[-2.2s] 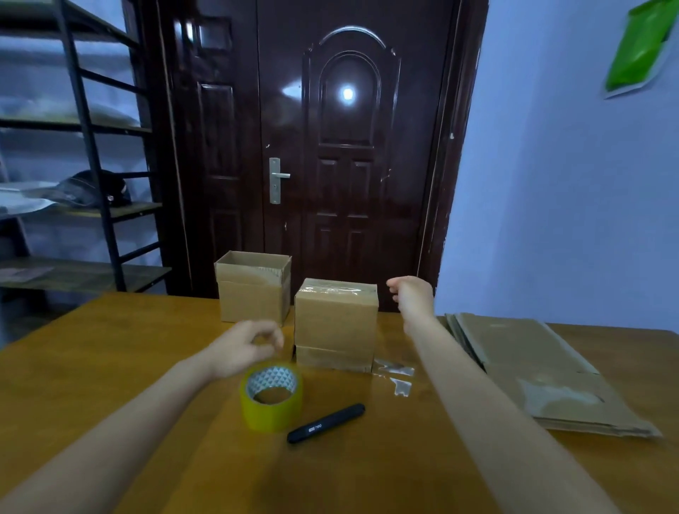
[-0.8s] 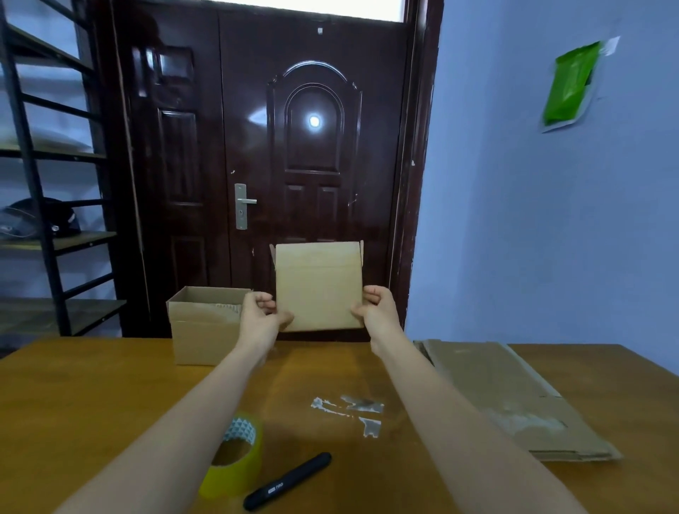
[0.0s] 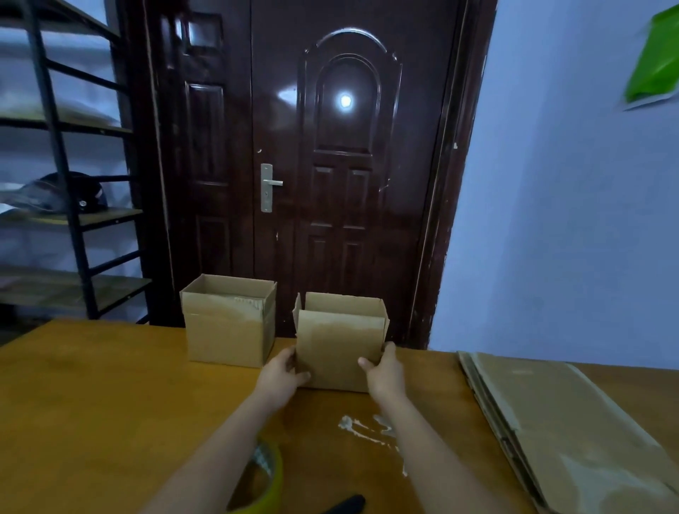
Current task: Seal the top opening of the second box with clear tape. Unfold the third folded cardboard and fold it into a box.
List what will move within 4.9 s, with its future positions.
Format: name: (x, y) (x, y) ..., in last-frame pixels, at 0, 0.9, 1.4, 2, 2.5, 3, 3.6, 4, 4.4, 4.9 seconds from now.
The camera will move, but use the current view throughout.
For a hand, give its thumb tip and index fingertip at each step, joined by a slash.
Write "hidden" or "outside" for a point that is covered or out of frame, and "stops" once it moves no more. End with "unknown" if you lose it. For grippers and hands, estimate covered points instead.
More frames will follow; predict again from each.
small cardboard box: (339, 343) (313, 321) stops
larger foldable cardboard box: (578, 435) (578, 435) (578, 435) (558, 427) (553, 404) (446, 349) (447, 380) (433, 378) (409, 388) (390, 389)
left hand: (309, 374)/(296, 347) (290, 372)/(291, 369) (400, 387)/(396, 376) (543, 455)/(519, 454) (543, 426)/(515, 361) (435, 329)/(455, 310) (431, 318)/(457, 317) (377, 331)/(393, 333) (332, 331)/(344, 300) (331, 317)/(354, 310)
right hand: (362, 357)/(381, 341) (376, 372)/(376, 363) (478, 391)/(471, 386) (664, 469)/(664, 478) (636, 424)/(632, 403) (530, 398)/(505, 378) (517, 359)/(483, 365) (500, 368)/(476, 360) (487, 360)/(461, 341) (447, 344)/(439, 334)

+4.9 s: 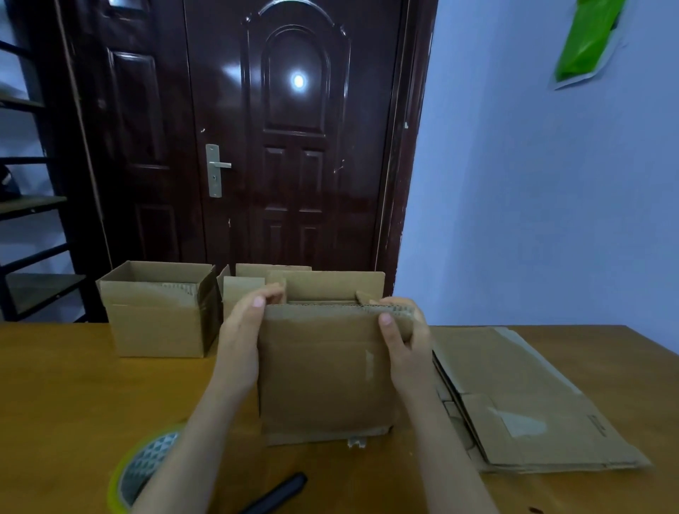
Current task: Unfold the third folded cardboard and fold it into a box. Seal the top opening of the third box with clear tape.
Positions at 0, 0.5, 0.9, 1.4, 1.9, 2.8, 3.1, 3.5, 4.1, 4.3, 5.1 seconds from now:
yellowish roll of clear tape: (149, 472) (149, 472) (149, 472) (149, 472) (149, 472) (170, 490) (180, 479) (172, 479) (157, 473) (147, 475) (123, 500)
left hand: (258, 293)/(288, 285) (301, 312)/(291, 297) (300, 313)/(270, 267) (295, 311)/(299, 291) (291, 312)/(296, 294) (192, 429)/(165, 473) (191, 444)/(175, 480) (196, 508)/(182, 502) (170, 510)/(154, 502) (166, 493)/(162, 492) (112, 485)/(118, 447)
right hand: (381, 312)/(376, 303) (374, 309)/(379, 296) (378, 311)/(392, 268) (374, 306)/(356, 310) (373, 308)/(356, 311) (203, 488)/(216, 431) (210, 503)/(214, 445) outside/(204, 452) (178, 479)/(194, 435) (166, 485)/(182, 471) (91, 421)/(99, 429)

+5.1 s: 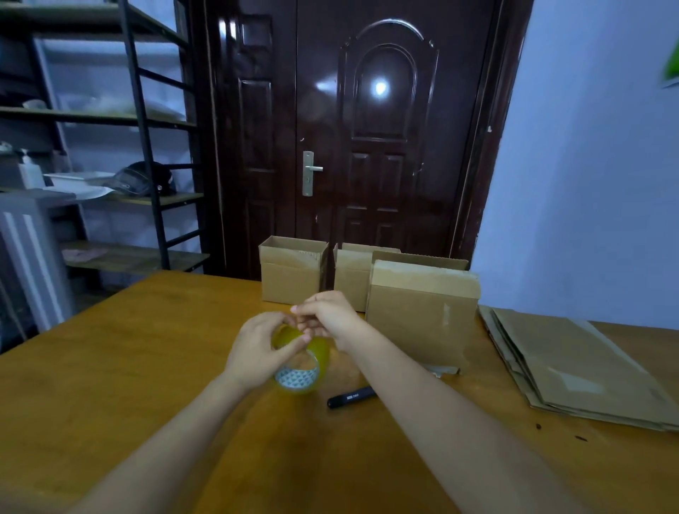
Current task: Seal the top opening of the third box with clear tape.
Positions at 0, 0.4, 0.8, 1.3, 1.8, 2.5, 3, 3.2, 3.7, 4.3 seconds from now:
yellowish roll of clear tape: (300, 359) (340, 325) (382, 262) (445, 205) (482, 190) (510, 186) (544, 223) (552, 231) (560, 249) (568, 255)
left hand: (314, 333)/(301, 328) (334, 288)/(335, 289) (349, 235)/(358, 241) (398, 198)/(399, 194) (424, 183)/(432, 184) (381, 170)/(384, 172) (374, 180)/(379, 182) (372, 194)/(376, 197) (364, 220)/(365, 224) (374, 240)/(376, 240)
right hand: (290, 310)/(296, 313) (315, 275)/(332, 283) (390, 222)/(384, 227) (441, 193)/(442, 184) (465, 175)/(485, 174) (527, 174)/(521, 157) (577, 211)/(564, 202) (584, 227)/(573, 209) (594, 230)/(571, 216) (595, 230)/(579, 224)

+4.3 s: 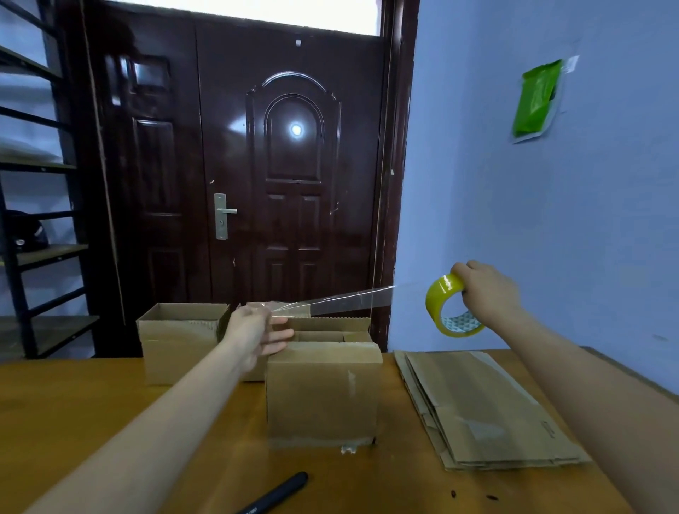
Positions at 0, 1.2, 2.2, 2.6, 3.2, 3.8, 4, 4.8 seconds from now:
yellowish roll of clear tape: (456, 305) (435, 338) (422, 374) (403, 396) (405, 395) (397, 400) stops
left hand: (268, 308)/(271, 307) (254, 324)/(262, 323) (248, 328)/(259, 328) (251, 327)/(259, 325) (246, 330)/(254, 333) (254, 352)/(262, 363) (260, 367)/(263, 374) (292, 332)/(279, 334)
right hand: (475, 281)/(462, 274) (450, 314)/(438, 307) (437, 351)/(422, 341) (416, 377)/(397, 348) (411, 371)/(395, 349) (408, 381)/(390, 356) (402, 378)/(387, 358) (399, 383)/(383, 358)

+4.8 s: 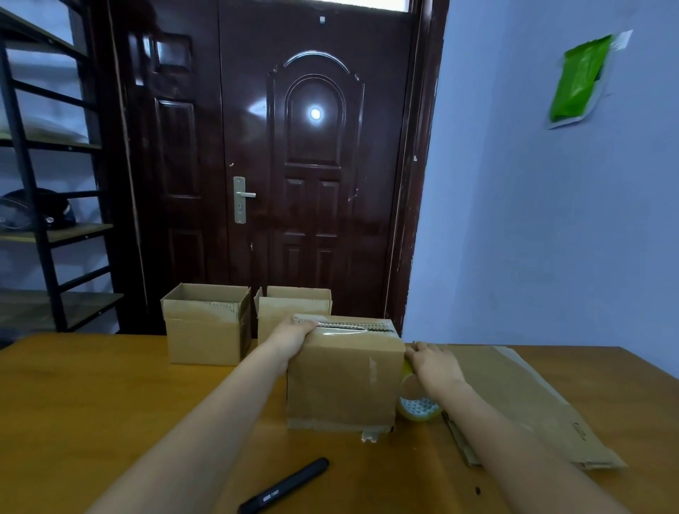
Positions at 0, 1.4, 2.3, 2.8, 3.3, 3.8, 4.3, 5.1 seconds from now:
larger foldable cardboard box: (344, 374) (279, 382) stops
yellowish roll of clear tape: (420, 391) (361, 391) (364, 400) stops
black utility knife: (283, 485) (283, 485) (283, 485) (283, 485) (360, 476) (406, 342) (374, 340) (374, 366)
left hand: (315, 318)/(301, 319) (330, 363)/(319, 322) (331, 360)/(336, 322) (330, 360)/(335, 322) (331, 362)/(335, 322) (332, 364)/(334, 322) (333, 371)/(349, 330) (335, 375)/(347, 333)
right hand: (422, 375)/(406, 349) (374, 375)/(358, 347) (358, 347)/(363, 353) (285, 458)/(285, 452) (340, 463)/(332, 461) (382, 338)/(372, 345) (359, 342)/(358, 342) (362, 373)/(370, 375)

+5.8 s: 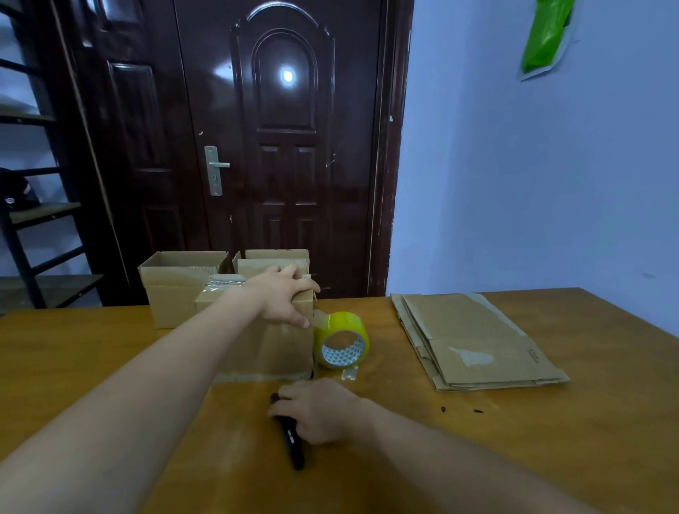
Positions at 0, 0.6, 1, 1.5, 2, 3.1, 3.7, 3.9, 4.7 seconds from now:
larger foldable cardboard box: (263, 336) (262, 335) (263, 335) (263, 335) (264, 335) (250, 332) (241, 339) (245, 334) (238, 338)
yellowish roll of clear tape: (342, 340) (330, 341) (329, 344) (340, 342) (341, 347) (342, 340) (330, 339) (327, 337) (321, 326)
left hand: (311, 321)/(322, 285) (312, 321)/(322, 285) (312, 320)/(322, 284) (312, 322)/(322, 284) (311, 321)/(314, 301) (342, 315)/(327, 308) (329, 316)/(298, 316) (330, 315)/(303, 303) (330, 299)/(299, 294)
right hand: (295, 414)/(270, 401) (315, 333)/(320, 301) (319, 320)/(320, 308) (342, 313)/(343, 321) (348, 309)/(351, 320) (343, 301)/(350, 309) (330, 295)/(331, 303) (327, 293)/(326, 301) (330, 287)/(330, 289)

